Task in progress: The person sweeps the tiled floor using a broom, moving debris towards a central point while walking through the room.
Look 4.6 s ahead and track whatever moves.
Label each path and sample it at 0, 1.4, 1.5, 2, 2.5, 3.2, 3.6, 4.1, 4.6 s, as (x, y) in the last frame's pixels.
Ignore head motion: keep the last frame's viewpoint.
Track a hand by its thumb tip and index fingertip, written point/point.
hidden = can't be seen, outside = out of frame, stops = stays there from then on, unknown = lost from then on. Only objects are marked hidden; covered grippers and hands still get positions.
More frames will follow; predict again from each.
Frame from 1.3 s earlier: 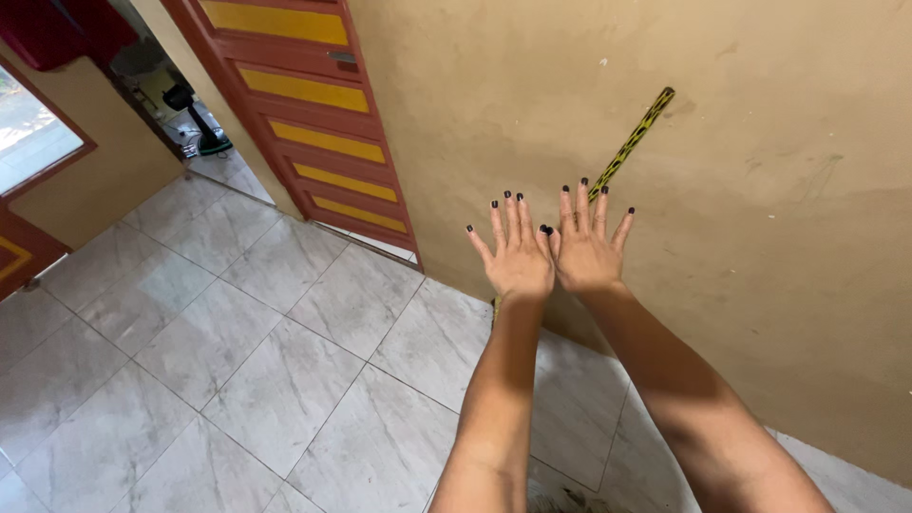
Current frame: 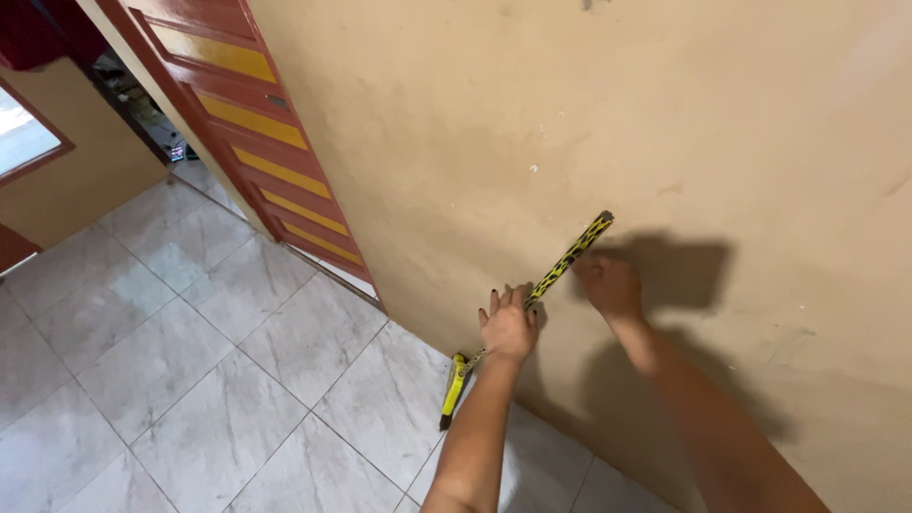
yellow broom with black-patterned handle: (524, 305) (478, 410) (453, 415) (382, 399) (354, 425) (257, 398) (326, 381) (289, 335) (284, 277)
left hand: (533, 315)/(526, 283) (496, 381)/(494, 373) (475, 389)/(472, 386) (427, 370)/(423, 371) (394, 376)/(397, 357) (320, 384)/(312, 378) (377, 356)/(375, 339) (332, 322)/(330, 323) (332, 272)/(329, 281)
right hand: (577, 263)/(587, 265) (425, 305)/(455, 337) (414, 317)/(432, 353) (361, 320)/(367, 333) (269, 358)/(300, 389) (249, 340)/(257, 371) (247, 296)/(258, 311) (255, 263)/(260, 284) (208, 193)/(234, 220)

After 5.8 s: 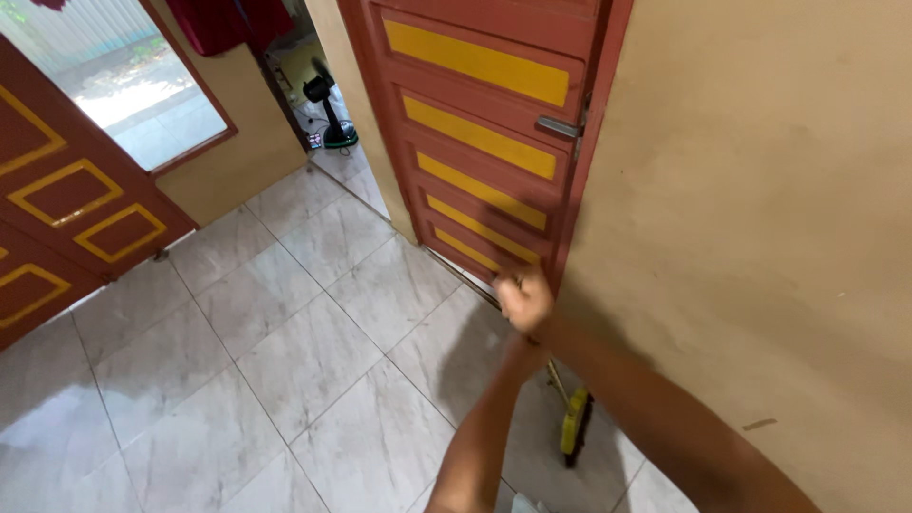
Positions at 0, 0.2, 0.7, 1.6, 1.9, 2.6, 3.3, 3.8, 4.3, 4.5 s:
yellow broom with black-patterned handle: (546, 359) (506, 363) (477, 307) (437, 225) (454, 221) (366, 212) (344, 225) (336, 174) (351, 165) (324, 144)
left hand: (556, 335)/(552, 331) (518, 339)/(514, 338) (495, 306)/(491, 308) (453, 234)/(448, 240) (480, 223)/(472, 225) (398, 212)/(394, 213) (376, 223)/(377, 217) (365, 181)/(367, 184) (378, 168)/(382, 161) (350, 148)/(351, 149)
right hand: (506, 279)/(505, 297) (468, 300)/(475, 319) (474, 242)/(484, 270) (434, 172)/(442, 190) (434, 134)/(438, 156) (355, 151)/(358, 166) (317, 160)/(316, 171) (312, 104)/(314, 121) (315, 101)/(316, 112) (311, 98)/(310, 101)

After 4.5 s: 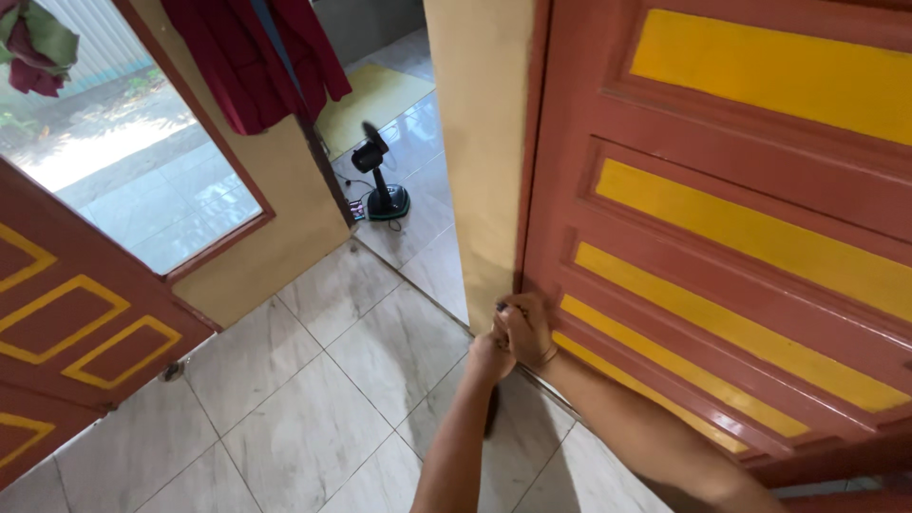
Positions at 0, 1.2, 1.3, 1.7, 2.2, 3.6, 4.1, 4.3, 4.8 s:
yellow broom with black-patterned handle: (499, 356) (386, 279) (380, 267) (377, 261) (373, 199) (379, 141) (386, 108) (398, 113) (440, 85)
left hand: (518, 338)/(510, 330) (415, 277)/(414, 270) (412, 264)/(411, 261) (410, 269)/(411, 265) (407, 210)/(398, 212) (412, 165)/(416, 165) (416, 133)/(420, 134) (426, 133)/(432, 134) (467, 105)/(460, 112)
right hand: (506, 309)/(508, 318) (379, 210)/(375, 227) (376, 188)/(371, 208) (368, 179)/(363, 198) (369, 118)/(367, 139) (372, 67)/(369, 86) (381, 31)/(376, 50) (396, 44)/(390, 59) (444, 28)/(440, 41)

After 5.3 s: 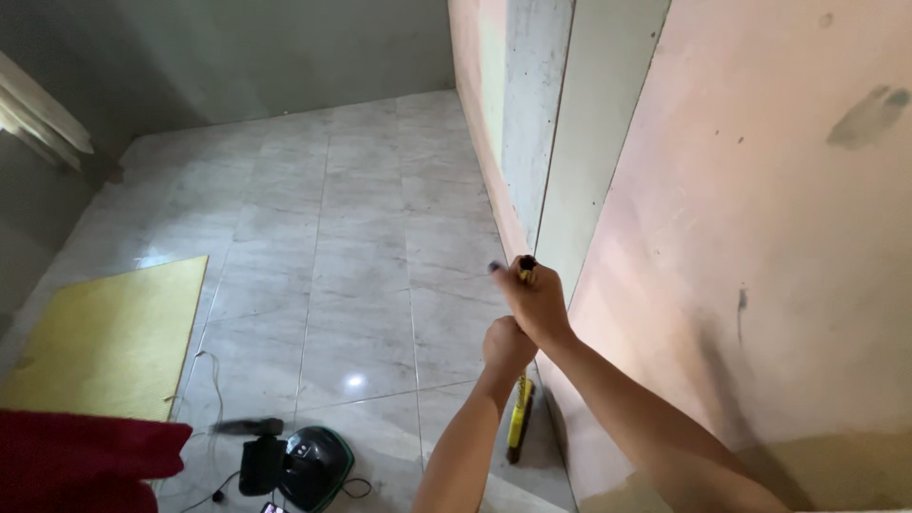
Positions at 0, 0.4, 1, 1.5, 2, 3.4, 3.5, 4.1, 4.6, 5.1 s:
yellow broom with black-patterned handle: (523, 356) (475, 295) (440, 271) (416, 219) (459, 204) (408, 107) (401, 103) (364, 112) (355, 68) (355, 70)
left hand: (538, 325)/(528, 335) (496, 295)/(495, 303) (463, 273)/(462, 271) (445, 229)/(436, 239) (474, 210)/(473, 207) (435, 129)/(424, 140) (426, 124)/(420, 133) (390, 136)/(383, 144) (378, 89)/(373, 99) (375, 92)/(370, 101)
right hand: (502, 264)/(517, 292) (473, 221)/(478, 244) (406, 205)/(421, 226) (415, 146)/(425, 172) (433, 142)/(443, 154) (400, 32)/(408, 54) (388, 33)/(396, 52) (348, 46)/(358, 65) (339, 0)/(350, 22) (346, 3)/(356, 22)

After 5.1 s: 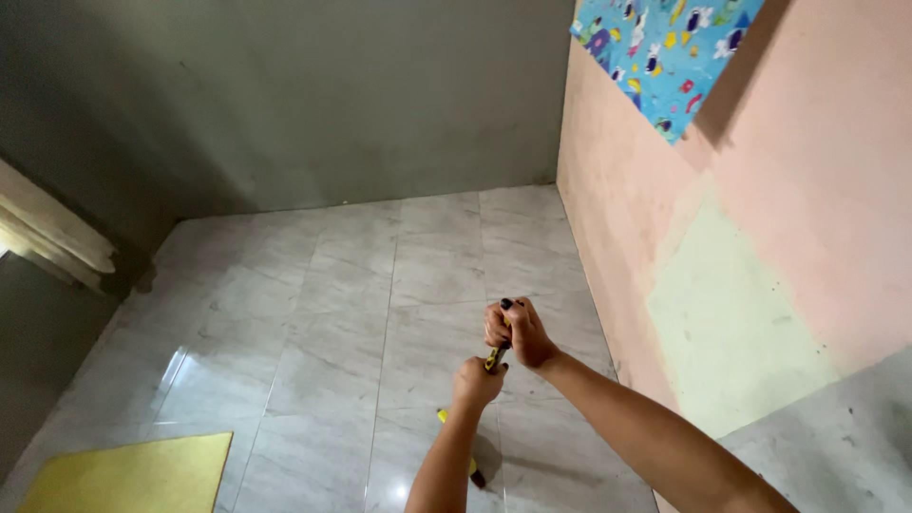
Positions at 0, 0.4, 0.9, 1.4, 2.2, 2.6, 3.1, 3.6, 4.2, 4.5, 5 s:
yellow broom with black-patterned handle: (487, 373) (478, 332) (410, 282) (371, 262) (388, 189) (448, 162) (485, 124) (516, 110) (537, 59) (555, 73) (534, 42)
left hand: (506, 365)/(494, 371) (493, 322)/(483, 327) (431, 281)/(426, 291) (392, 266)/(387, 278) (410, 198)/(403, 213) (459, 174)/(455, 167) (501, 141)/(494, 153) (530, 126)/(526, 123) (552, 85)/(542, 97) (565, 95)/(562, 101) (544, 64)/(538, 72)
right hand: (502, 304)/(515, 332) (468, 280)/(486, 300) (400, 210)/(419, 235) (348, 205)/(366, 220) (370, 124)/(385, 140) (427, 115)/(439, 123) (490, 59)/(497, 77) (507, 65)/(514, 72) outside/(545, 7) (540, 17)/(545, 24) outside

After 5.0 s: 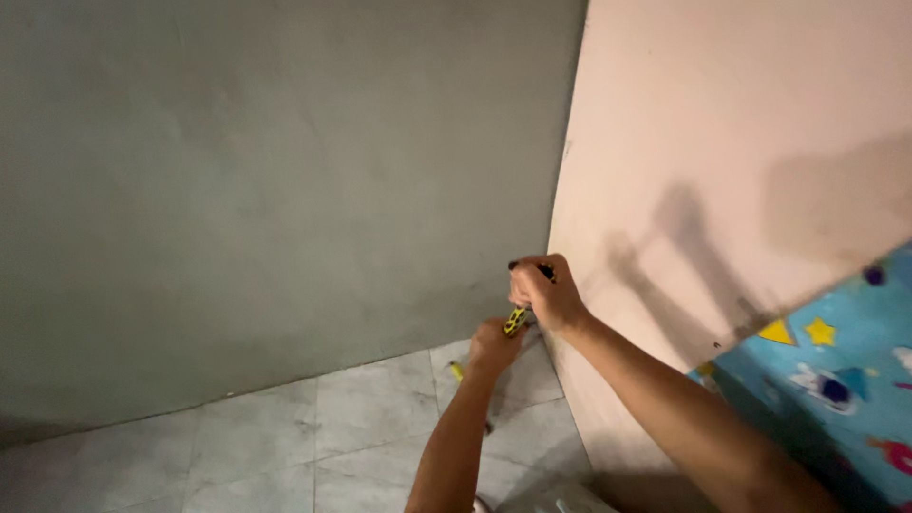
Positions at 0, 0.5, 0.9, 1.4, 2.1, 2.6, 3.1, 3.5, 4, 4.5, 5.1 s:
yellow broom with black-patterned handle: (509, 332) (491, 332) (449, 305) (425, 379) (377, 377) (331, 329) (320, 327) (322, 337) (290, 322) (305, 364) (276, 319)
left hand: (526, 327)/(514, 331) (511, 324)/(500, 309) (470, 305)/(462, 306) (442, 366)/(435, 360) (403, 356)/(395, 345) (368, 323)/(367, 340) (342, 323)/(341, 333) (338, 321)/(336, 328) (316, 327)/(313, 345) (322, 369)/(323, 378) (288, 313)/(280, 316)
right hand: (515, 268)/(537, 295) (473, 295)/(497, 313) (430, 244)/(455, 269) (391, 357)/(414, 358) (309, 355)/(340, 358) (261, 279)/(289, 286) (274, 291)/(284, 296) (262, 324)/(279, 319) (225, 274)/(257, 268) (261, 316)/(285, 314) (209, 300)/(226, 296)

